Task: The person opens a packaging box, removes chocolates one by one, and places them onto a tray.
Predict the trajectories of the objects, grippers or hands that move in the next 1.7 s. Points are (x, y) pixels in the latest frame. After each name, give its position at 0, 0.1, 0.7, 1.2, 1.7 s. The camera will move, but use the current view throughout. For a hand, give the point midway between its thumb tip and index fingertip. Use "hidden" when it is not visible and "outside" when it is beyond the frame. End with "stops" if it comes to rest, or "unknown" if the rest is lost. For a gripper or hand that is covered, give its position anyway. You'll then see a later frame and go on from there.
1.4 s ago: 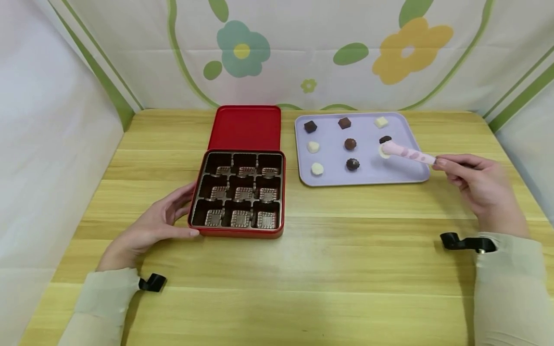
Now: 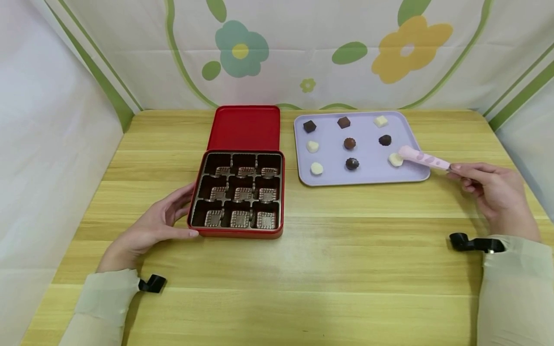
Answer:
pink tongs: (428, 160) (430, 157) (429, 153) (395, 169) (356, 204)
right hand: (460, 164) (460, 163) (459, 158) (415, 173) (368, 204)

